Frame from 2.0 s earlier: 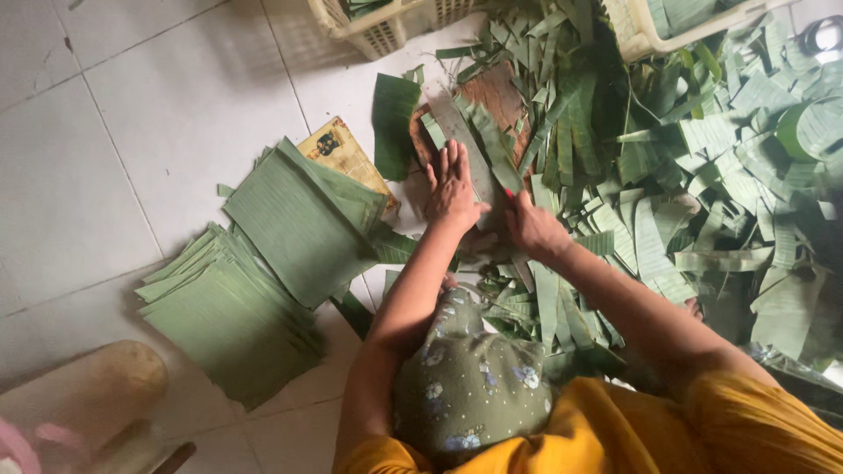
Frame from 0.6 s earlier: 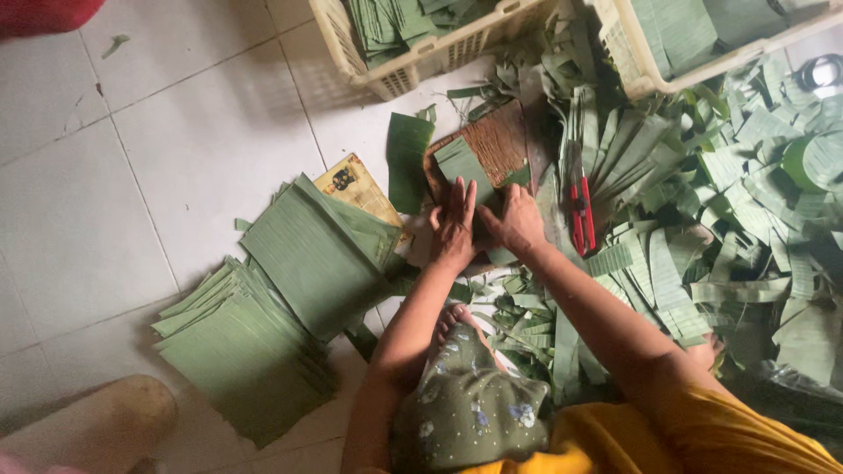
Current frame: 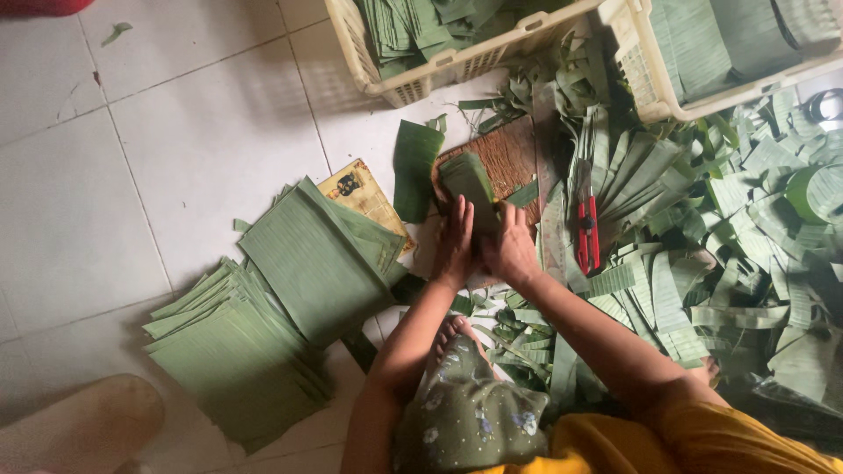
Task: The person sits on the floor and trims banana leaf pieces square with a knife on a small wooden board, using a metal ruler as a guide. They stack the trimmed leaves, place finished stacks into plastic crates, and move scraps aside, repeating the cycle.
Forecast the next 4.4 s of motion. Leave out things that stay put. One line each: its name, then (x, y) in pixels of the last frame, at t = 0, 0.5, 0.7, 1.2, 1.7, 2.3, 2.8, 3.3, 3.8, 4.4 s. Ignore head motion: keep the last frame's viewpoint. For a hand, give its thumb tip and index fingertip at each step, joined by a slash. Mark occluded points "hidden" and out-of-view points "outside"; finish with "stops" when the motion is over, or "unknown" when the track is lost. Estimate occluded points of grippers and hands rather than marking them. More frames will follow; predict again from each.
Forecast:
red utility knife: (587, 226) (587, 226) (587, 226) (587, 226) (585, 250) (526, 224) stops
small stack of trimmed leaf rectangles: (472, 200) (532, 231) (529, 90) hidden hidden hidden hidden hidden hidden hidden
dark green leaf piece: (415, 171) (415, 171) (415, 171) (422, 180) (410, 167) (471, 169) stops
cylindrical sharpening stone: hidden hidden hidden hidden hidden hidden hidden (645, 214) (610, 196) (563, 172)
left hand: (489, 243)/(468, 199) (468, 254)/(437, 225) (460, 250)/(440, 225) (451, 238)/(432, 208) (423, 205)/(418, 201) (489, 273)/(477, 233) (475, 266)/(474, 229) (476, 262)/(480, 243) (474, 272)/(471, 254) (482, 228)/(482, 215)
right hand: (486, 237)/(498, 202) (523, 220)/(524, 175) (536, 92)/(544, 24) outside (574, 236)/(600, 219) (563, 194)/(590, 154) (593, 258)/(584, 242) (697, 360)/(700, 349) (643, 196)/(661, 183) (564, 194)/(567, 174)

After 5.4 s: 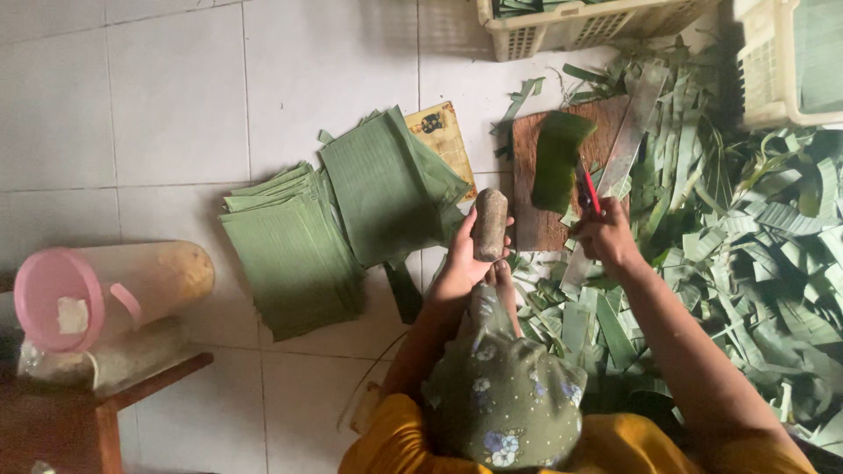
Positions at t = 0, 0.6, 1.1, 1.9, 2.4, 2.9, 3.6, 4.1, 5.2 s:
red utility knife: (589, 192) (543, 253) (576, 223) (539, 242) (518, 268) (561, 248) hidden hidden (783, 263)
cylindrical sharpening stone: (490, 224) (490, 224) (488, 229) (494, 236) (490, 233) (497, 246) (723, 197) hidden (705, 209)
thick stack of large banana leaf sheets: (292, 254) (292, 254) (292, 254) (292, 254) (292, 254) (292, 254) (292, 254) (289, 262) (243, 255)
left hand: (472, 210)/(501, 210) (469, 217)/(497, 215) (469, 220)/(490, 229) (473, 229)/(493, 219) (472, 227)/(495, 228) (476, 237)/(491, 223) (442, 208)/(412, 192) (351, 243)/(293, 242) (245, 273)/(235, 273)
right hand: (578, 229)/(589, 205) (522, 273)/(511, 235) (538, 258)/(527, 217) (538, 269)/(524, 237) (525, 291)/(508, 261) (540, 258)/(541, 256) (719, 199)/(736, 195) unknown

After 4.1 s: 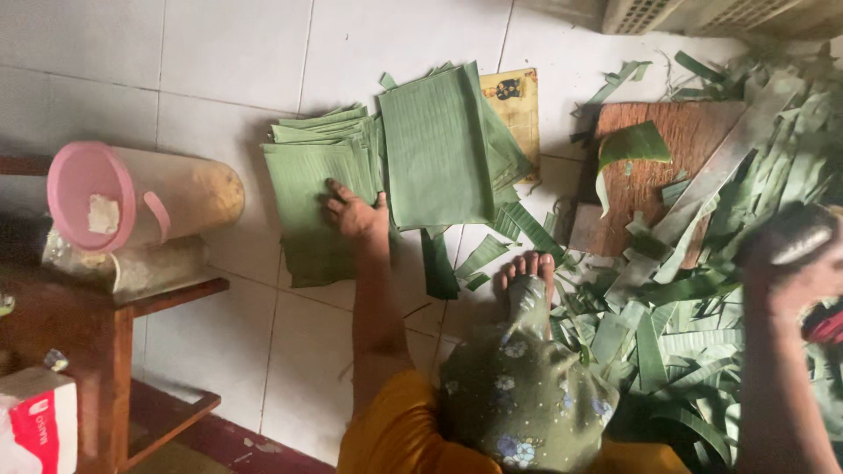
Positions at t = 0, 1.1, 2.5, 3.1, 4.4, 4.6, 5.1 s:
thick stack of large banana leaf sheets: (323, 200) (279, 183) (614, 222) (603, 199) (608, 204) (606, 200) (600, 202)
left hand: (384, 195)/(325, 181) (277, 202)/(266, 200) (568, 188)/(556, 144) (563, 203)/(554, 185) (564, 215)/(572, 190) (562, 209)/(565, 188) (544, 212)/(521, 188)

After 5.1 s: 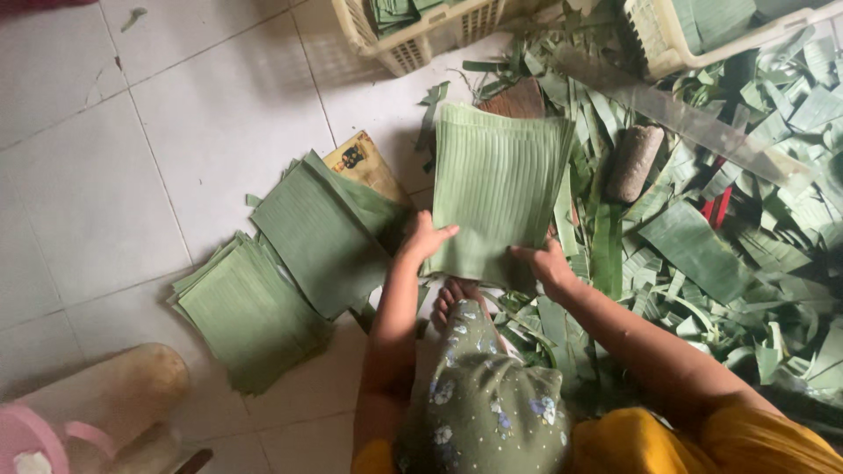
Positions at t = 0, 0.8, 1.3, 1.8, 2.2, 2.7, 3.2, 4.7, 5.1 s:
red utility knife: (717, 205) (717, 205) (717, 205) (717, 205) (717, 205) (717, 205) (717, 205) (519, 145) (552, 215)
metal ruler: (682, 120) (682, 120) (682, 120) (682, 120) (659, 111) (512, 178) (528, 200) (519, 204) (515, 193)
thick stack of large banana leaf sheets: (498, 195) (482, 201) (468, 196) (470, 186) (474, 184) (479, 179) (473, 178) (456, 186) (462, 181)
left hand: (462, 225)/(435, 213) (463, 162)/(456, 131) (479, 166)/(464, 121) (506, 201)/(480, 156) (515, 207)/(494, 163) (510, 205)/(498, 155) (518, 211)/(494, 150) (512, 223)/(489, 154) (511, 218)/(488, 148)
right hand: (514, 247)/(520, 237) (519, 223)/(504, 235) (501, 234)/(489, 242) (672, 164)/(679, 158) (711, 174)/(732, 157) (531, 248)/(549, 235) (697, 192)/(720, 186) (498, 154)/(514, 153) (537, 232)/(552, 224)

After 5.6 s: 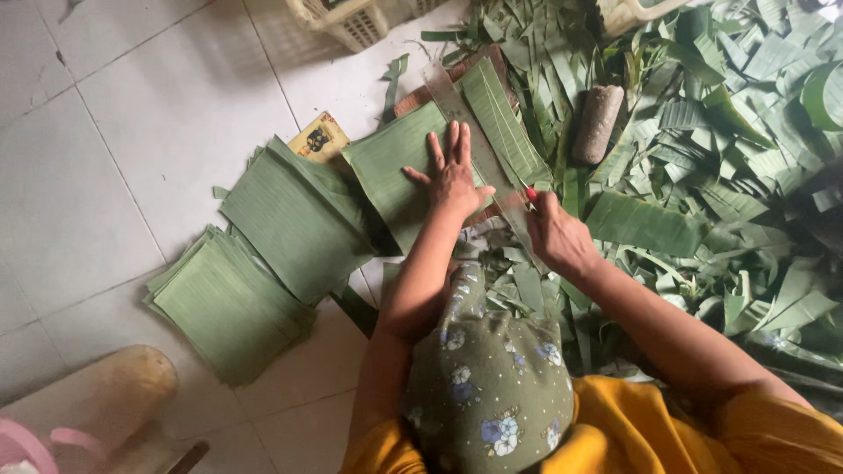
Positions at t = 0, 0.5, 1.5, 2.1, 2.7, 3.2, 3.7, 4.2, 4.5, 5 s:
red utility knife: (532, 196) (475, 116) (514, 177) (477, 123) (524, 184) (478, 125) (529, 295) stops
thick stack of large banana leaf sheets: (435, 162) (430, 166) (427, 168) (423, 173) (417, 178) (415, 179) (416, 173) (415, 176) stops
bundle of narrow banana leaf strips: (507, 121) (507, 121) (507, 121) (507, 121) (507, 121) (507, 121) (507, 121) (511, 110) (498, 108) (492, 112)
left hand: (491, 194)/(461, 124) (491, 198)/(463, 132) (495, 191)/(465, 124) (494, 197)/(468, 132) (495, 192)/(465, 123) (493, 196)/(465, 133) (493, 190)/(462, 122) (491, 193)/(463, 124) (496, 194)/(467, 129) (500, 201)/(469, 140)
right hand: (529, 217)/(541, 205) (473, 130)/(489, 127) (521, 198)/(534, 190) (477, 135)/(492, 129) (534, 202)/(548, 193) (479, 142)/(490, 135) (558, 225)/(566, 224) (509, 142)/(526, 121) (502, 144)/(514, 110) (496, 146)/(513, 110)

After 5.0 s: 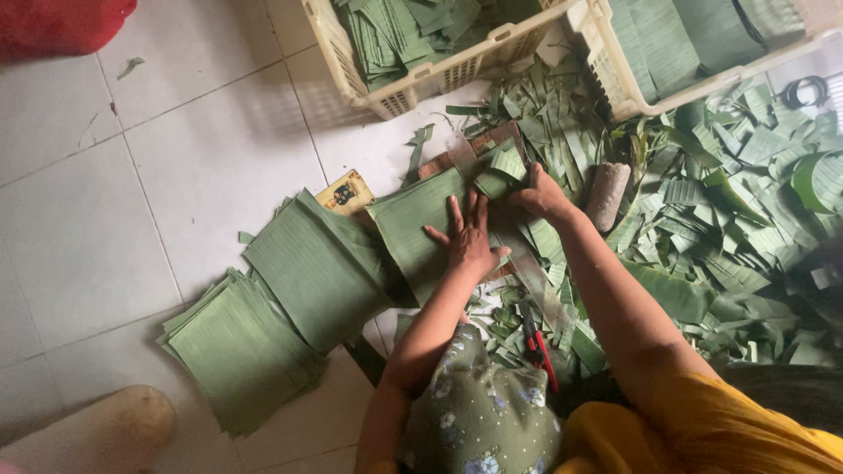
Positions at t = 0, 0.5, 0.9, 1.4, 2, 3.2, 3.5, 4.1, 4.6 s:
bundle of narrow banana leaf strips: (514, 184) (509, 186) (535, 171) (511, 186) (610, 128) (686, 283) (663, 273) (633, 275) (671, 299)
single dark leaf strip: hidden hidden hidden hidden hidden hidden (550, 139) (538, 144) (589, 133)
left hand: (506, 252)/(479, 194) (506, 258)/(477, 200) (501, 256)/(474, 195) (495, 239)/(460, 186) (539, 151)/(486, 111) (542, 194)/(554, 181) (532, 187)/(547, 171) (528, 194)/(533, 178) (545, 196)/(555, 181)
right hand: (504, 200)/(521, 169) (499, 206)/(505, 178) (518, 181)/(544, 154) (517, 198)/(518, 173) (523, 110)/(534, 73) (551, 187)/(560, 148) (552, 179)/(547, 145) (546, 189)/(548, 141) (605, 161)/(612, 116)

